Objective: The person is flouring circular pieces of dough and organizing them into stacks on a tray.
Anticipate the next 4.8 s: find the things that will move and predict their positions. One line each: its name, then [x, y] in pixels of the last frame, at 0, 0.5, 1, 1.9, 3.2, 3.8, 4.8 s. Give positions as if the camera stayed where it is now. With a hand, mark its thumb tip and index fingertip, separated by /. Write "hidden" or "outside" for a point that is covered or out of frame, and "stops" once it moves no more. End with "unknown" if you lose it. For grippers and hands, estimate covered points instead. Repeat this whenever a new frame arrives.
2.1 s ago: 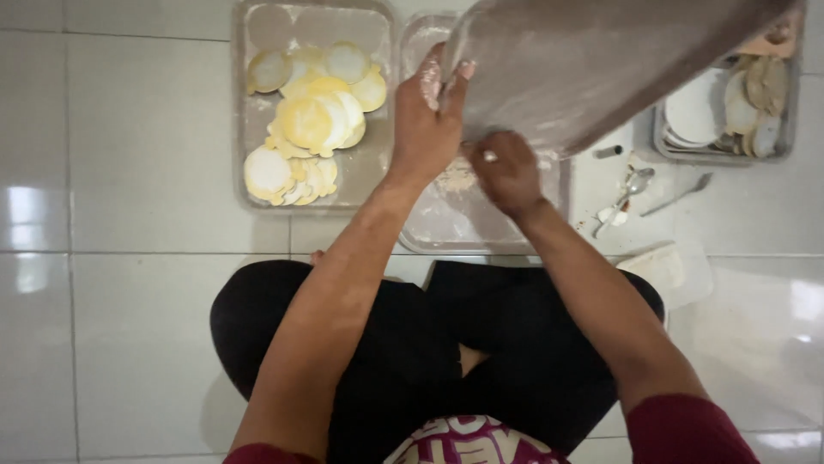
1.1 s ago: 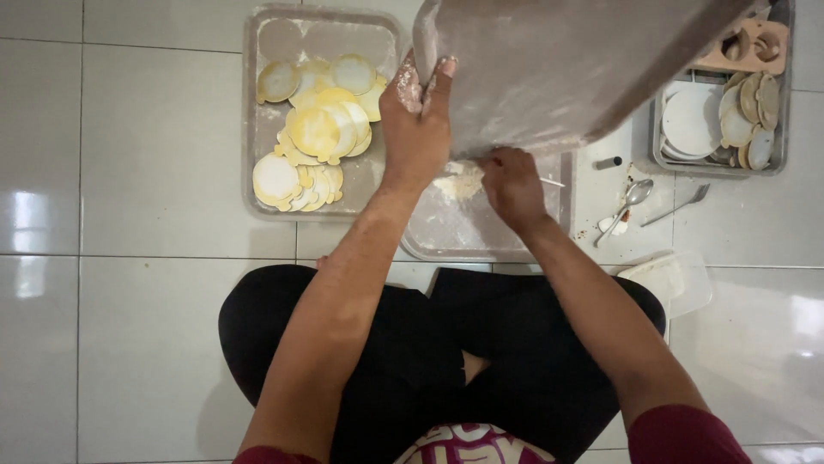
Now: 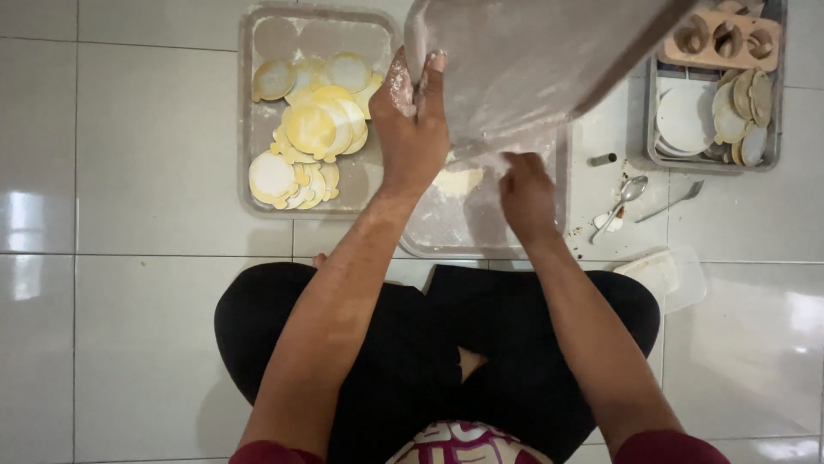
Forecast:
floury brown plastic tray: [528, 54] [521, 51] [531, 59] [518, 54] [500, 57] [486, 55] [552, 32]
white plastic spatula: [486, 164] [488, 167] [491, 170] [454, 174] hidden [528, 137] [573, 166]
left hand: [439, 66]/[438, 51] [441, 69]/[439, 50] [440, 71]/[437, 55] [417, 59]/[419, 57] [408, 57]/[413, 56] [395, 47]/[400, 51] [421, 46]/[432, 52]
right hand: [512, 179]/[504, 155] [502, 173]/[507, 149] [493, 174]/[489, 161] [461, 194]/[454, 170] [530, 159]/[533, 134] [539, 155]/[530, 142] [540, 141]/[547, 141]

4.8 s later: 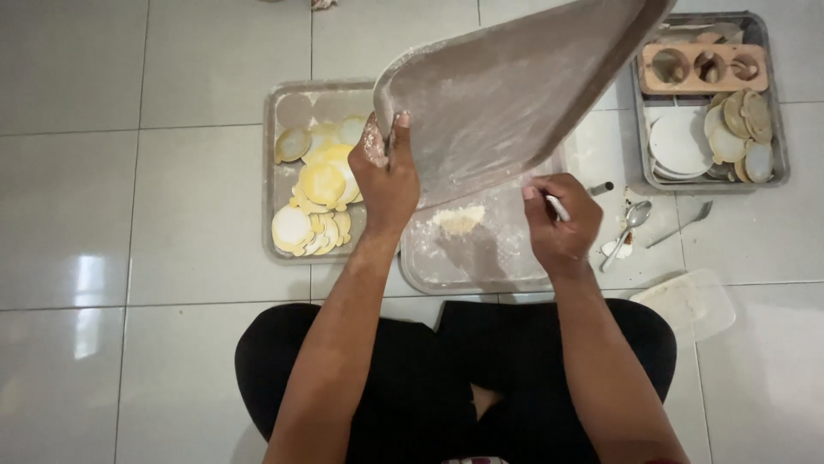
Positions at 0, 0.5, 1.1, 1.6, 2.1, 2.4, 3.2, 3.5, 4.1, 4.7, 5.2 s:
floury brown plastic tray: [509, 98] [513, 100] [522, 106] [529, 102] [525, 108] [509, 126] [553, 86] [498, 88] [498, 38] [484, 40] [484, 40]
white plastic spatula: [554, 204] [591, 183] [630, 161] [616, 169] [617, 171] [614, 174] [602, 174] [538, 163] [496, 113] [465, 90] [575, 136]
left hand: [403, 119]/[414, 122] [404, 123]/[407, 115] [401, 122]/[406, 118] [402, 117]/[400, 114] [402, 115]/[391, 105] [382, 107]/[374, 93] [393, 127]/[384, 91] [380, 121]/[369, 87] [361, 104]/[354, 79] [376, 114]/[371, 92] [407, 183]/[398, 182]
right hand: [522, 185]/[528, 184] [723, 193]/[711, 222] [589, 161]/[635, 142] [588, 161]/[583, 167] [593, 161]/[587, 167] [590, 164]/[586, 168] [574, 172]/[584, 167] [518, 155]/[519, 155] [495, 91]/[492, 91] [457, 76]/[455, 70] [551, 141]/[551, 141]

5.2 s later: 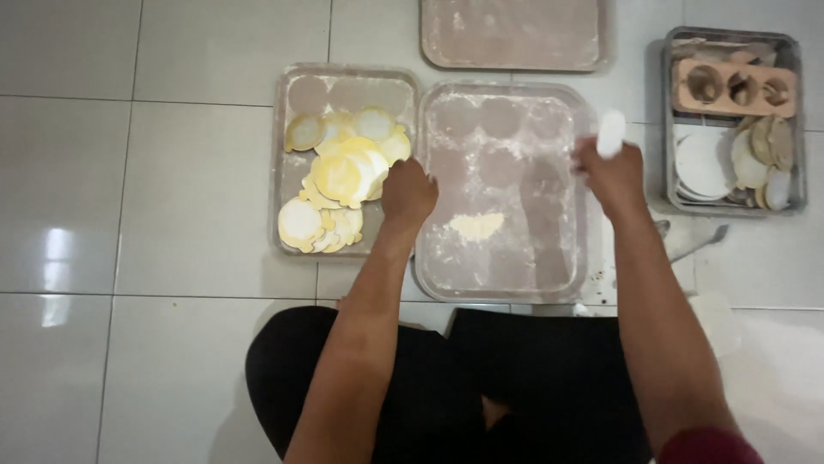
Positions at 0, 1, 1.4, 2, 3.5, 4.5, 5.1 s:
brown plastic tray with round flour marks: [505, 191] [504, 185] [505, 182] [516, 147] [456, 74] [508, 88] [443, 21]
white plastic spatula: [609, 144] [587, 211] [589, 211] [631, 192] [561, 222] [655, 140] [565, 40]
left hand: [429, 179]/[418, 177] [414, 192]/[401, 173] [424, 188]/[404, 172] [429, 132]/[410, 155] [346, 110]/[369, 112] [366, 86]/[356, 85] [259, 91]/[258, 72]
right hand: [584, 147]/[583, 147] [588, 220]/[598, 219] [590, 221]/[602, 218] [606, 194]/[622, 190] [536, 206]/[530, 188] [607, 150]/[634, 118] [533, 37]/[537, 50]

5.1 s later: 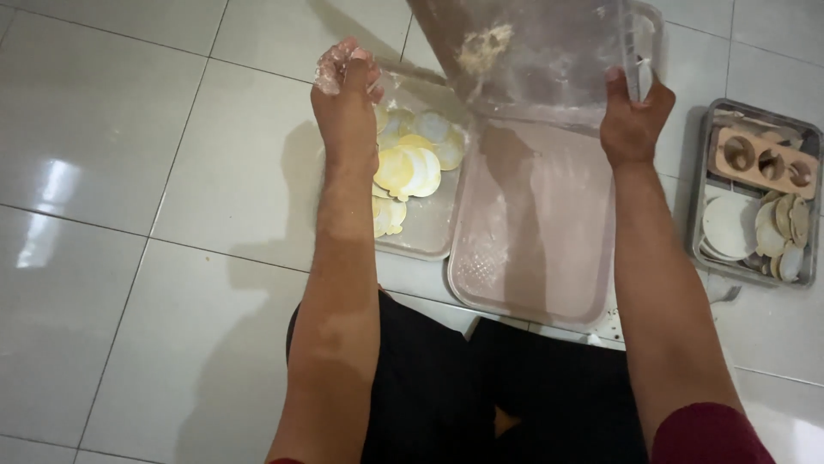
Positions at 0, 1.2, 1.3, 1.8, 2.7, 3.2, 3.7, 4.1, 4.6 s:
brown plastic tray with round flour marks: [534, 39] [473, 51] [466, 52] [423, 56] [419, 59] [414, 64] [420, 65] [420, 62] [429, 57]
white plastic spatula: [642, 80] [644, 123] [576, 142] [521, 83] [508, 38] [435, 55] [410, 20] [385, 36] [387, 103]
right hand: [614, 71]/[613, 84] [628, 137]/[653, 105] [576, 165]/[589, 134] [526, 106]/[526, 81] [510, 38]/[506, 38] [429, 55]/[440, 26] [401, 52]/[404, 10] [386, 69]/[392, 29] [374, 125]/[379, 96]

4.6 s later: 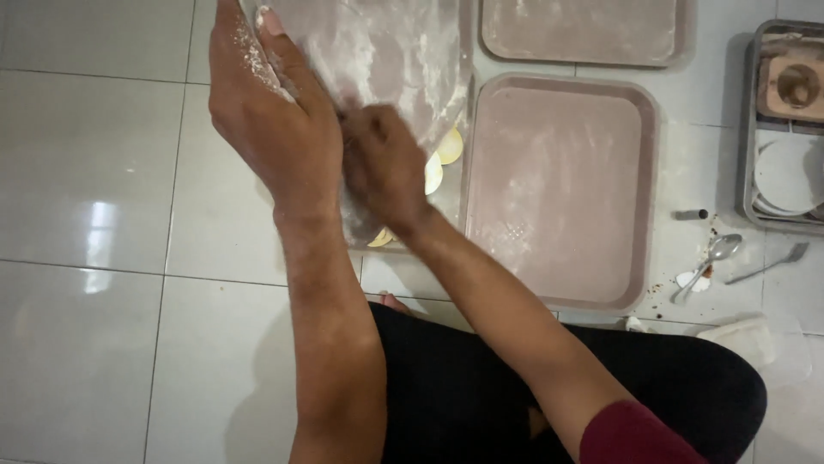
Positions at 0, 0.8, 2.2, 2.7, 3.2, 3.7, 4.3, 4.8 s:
brown plastic tray with round flour marks: [373, 64] [381, 90] [376, 84] [366, 81] [372, 54] [370, 45] [371, 67] [369, 64]
white plastic spatula: [350, 111] [372, 213] [384, 123] [408, 49] [473, 40] [444, 95] [409, 177] [456, 103]
left hand: [271, 25]/outside [257, 34]/outside [270, 41]/[240, 6] [289, 42]/[259, 5] [300, 28]/outside [311, 26]/outside [294, 29]/outside [288, 21]/outside
right hand: [343, 135]/[341, 104] [381, 224]/[371, 213] [383, 154]/[387, 122] [400, 70]/[411, 23] [493, 57]/[483, 37] [456, 100]/[451, 91] [398, 188]/[388, 171] [463, 112]/[460, 103]

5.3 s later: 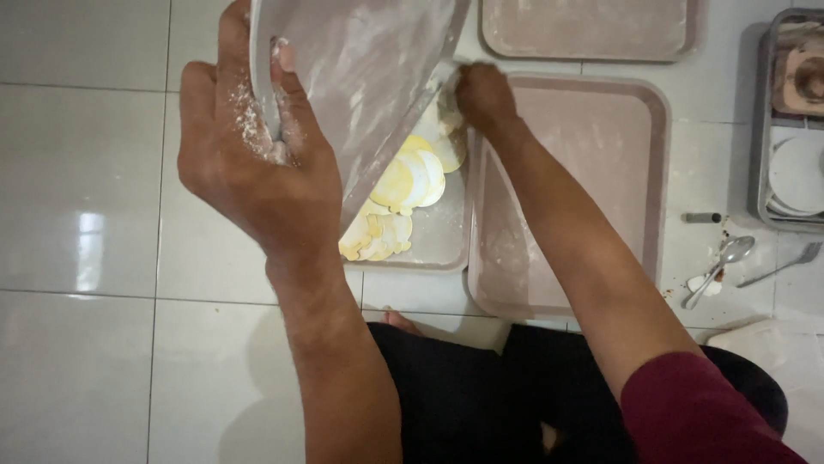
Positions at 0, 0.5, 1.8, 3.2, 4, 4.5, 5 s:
brown plastic tray with round flour marks: [360, 75] [365, 77] [369, 60] [562, 41] outside stops
white plastic spatula: [453, 77] [460, 76] [459, 81] [606, 166] [625, 90] [633, 103] [489, 187]
left hand: [275, 46]/[241, 5] [278, 55]/[243, 12] [288, 68]/[262, 22] [368, 76]/[293, 19] [398, 83]/[372, 42] [408, 87]/[381, 45] [419, 107]/[401, 95]
right hand: [464, 83]/[460, 80] [467, 97]/[461, 88] [463, 104]/[458, 85] [608, 137]/[604, 135] [637, 64]/[631, 62] [628, 84]/[625, 77] [467, 172]/[473, 166]

